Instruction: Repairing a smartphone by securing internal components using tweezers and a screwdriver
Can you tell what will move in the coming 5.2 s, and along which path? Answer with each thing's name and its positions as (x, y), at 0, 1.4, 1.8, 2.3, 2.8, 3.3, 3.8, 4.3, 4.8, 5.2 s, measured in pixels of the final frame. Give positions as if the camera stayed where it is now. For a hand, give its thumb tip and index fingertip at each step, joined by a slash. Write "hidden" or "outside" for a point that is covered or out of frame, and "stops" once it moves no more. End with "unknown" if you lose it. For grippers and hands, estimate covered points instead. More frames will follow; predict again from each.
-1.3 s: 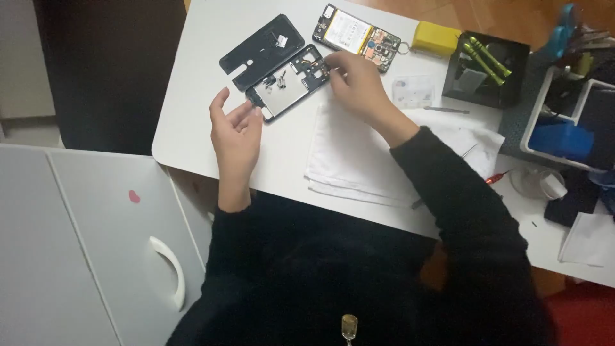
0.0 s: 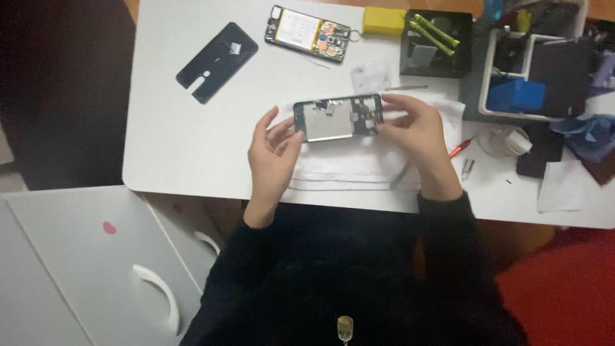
black phone midframe with silver plate: (338, 118) (352, 135) stops
small metal bracket: hidden (384, 113) (401, 122) (401, 119) (390, 117) (392, 118) (386, 120) (380, 121) hidden hidden
left hand: (301, 136)/(273, 108) (341, 143)/(343, 128) (342, 142)/(346, 131) (347, 143)/(354, 129) (378, 125)/(386, 118) (382, 121)/(389, 116) (384, 127)/(391, 117) (378, 128)/(386, 117) (339, 107)/(345, 92) (330, 140)/(329, 130)
right hand: (377, 129)/(384, 97) (390, 114)/(387, 111) (415, 123)/(403, 116) (410, 120)/(404, 117) (396, 122)/(390, 120) (393, 115)/(390, 98) (385, 123)/(385, 111) (383, 127)/(383, 106) (398, 109)/(396, 96) (376, 119)/(371, 105)

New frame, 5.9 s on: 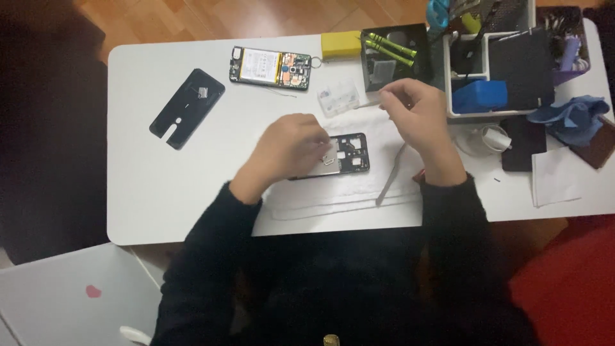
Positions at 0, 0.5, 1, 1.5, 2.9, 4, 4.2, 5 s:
metal tweezers: (391, 176) (391, 176) (391, 176) (391, 176) (391, 176) (415, 163) (424, 163) (423, 156)
left hand: (322, 148)/(328, 142) (354, 152)/(356, 151) (354, 155)/(354, 156) (354, 160)/(356, 156) (356, 155)/(356, 151) (351, 179)/(353, 137) stops
right hand: (383, 94)/(379, 91) (361, 110)/(359, 108) (359, 112)/(356, 110) (358, 114)/(354, 112) (358, 115)/(352, 113) (422, 151)/(403, 144) (420, 158)/(416, 141) (409, 147)/(397, 149)

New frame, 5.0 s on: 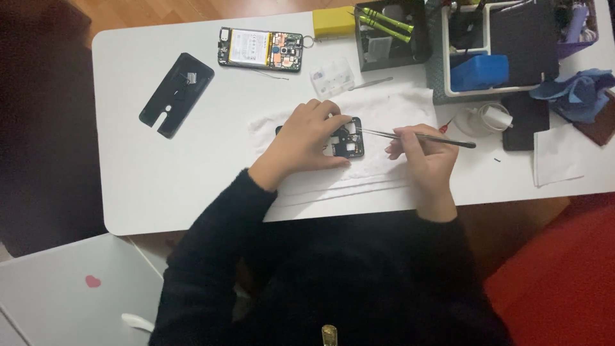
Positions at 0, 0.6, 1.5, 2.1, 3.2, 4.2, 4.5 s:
metal tweezers: (419, 137) (415, 143) (408, 146) (406, 147) (415, 130) (403, 173) (403, 173)
red precision screwdriver: (443, 130) (443, 130) (443, 130) (443, 130) hidden (444, 137) (452, 119)
left hand: (347, 163)/(348, 120) (346, 163)/(349, 121) (346, 163)/(347, 121) (350, 149)/(354, 129) (313, 100)/(317, 89) (318, 99)/(331, 81) (319, 106)/(338, 77)
right hand: (404, 129)/(392, 132) (398, 139)/(393, 140) (392, 141)/(386, 140) (390, 144)/(385, 141) (409, 132)/(416, 147) (440, 153)/(433, 150) (463, 135)/(444, 127)

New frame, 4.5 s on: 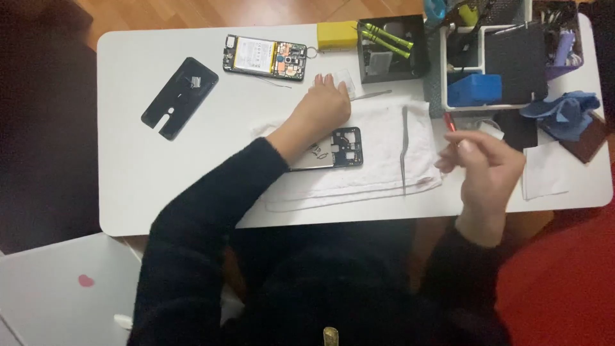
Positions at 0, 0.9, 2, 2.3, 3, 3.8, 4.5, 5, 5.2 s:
red precision screwdriver: (453, 129) (367, 102) (365, 98) (365, 98) (367, 98) (367, 98) (367, 98) (363, 102) (364, 103)
left hand: (321, 112)/(341, 85) (326, 80)/(329, 85) (331, 76)/(332, 84) stops
right hand: (462, 144)/(444, 136) (371, 101)/(361, 98) (374, 99)/(362, 96) (374, 99)/(362, 95) (374, 98)/(363, 96) (375, 98)/(362, 97) (374, 100)/(363, 97) (370, 106)/(359, 103) (370, 104)/(358, 103)

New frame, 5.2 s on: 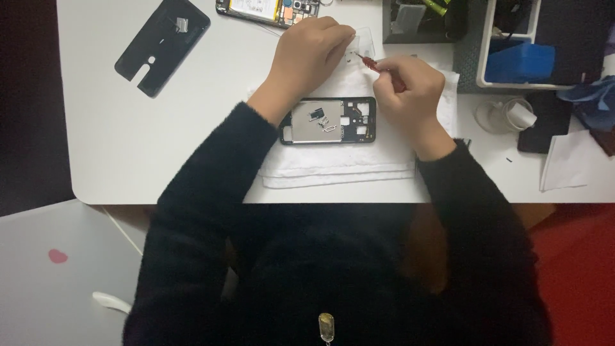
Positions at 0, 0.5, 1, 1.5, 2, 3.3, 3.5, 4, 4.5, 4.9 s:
red precision screwdriver: (381, 70) (377, 75) (381, 67) (384, 43) (412, 47) hidden hidden hidden (386, 74) (386, 74)
left hand: (346, 34)/(344, 41) (345, 36)/(344, 41) (347, 35)/(346, 40) (345, 34)/(345, 42) (344, 35)/(353, 28) (335, 44)/(347, 41) (333, 43)/(345, 42) (347, 44)/(356, 26) (348, 62)/(350, 50) (347, 63)/(351, 48)
right hand: (389, 73)/(375, 70) (386, 77)/(374, 78) (391, 68)/(376, 66) (393, 19)/(393, 34) (422, 16)/(417, 36) (351, 66)/(351, 69) (352, 68)/(351, 71) (366, 56)/(372, 59) (386, 107)/(385, 110) (391, 122)/(388, 121)

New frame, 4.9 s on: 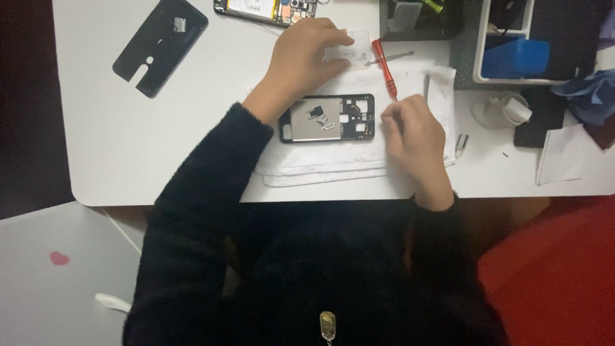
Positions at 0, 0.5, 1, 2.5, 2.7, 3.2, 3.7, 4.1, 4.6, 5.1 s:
metal tweezers: (426, 86) (426, 86) (419, 125) (438, 143) (438, 144) (434, 145) (412, 144) stops
tiny screw: hidden (379, 126) (379, 126) (379, 126) (379, 126) (380, 122) (364, 114) stops
left hand: (346, 62)/(350, 46) (344, 62)/(346, 54) (346, 139)/(343, 98) (341, 150)/(345, 97) (341, 149)/(345, 98) (340, 151)/(345, 99) (343, 144)/(340, 94) stops
right hand: (390, 119)/(387, 118) (419, 118)/(411, 115) (409, 129)/(425, 129) (431, 146)/(423, 138) (429, 145)/(422, 139) (423, 142)/(415, 140) (408, 147)/(400, 141) stops

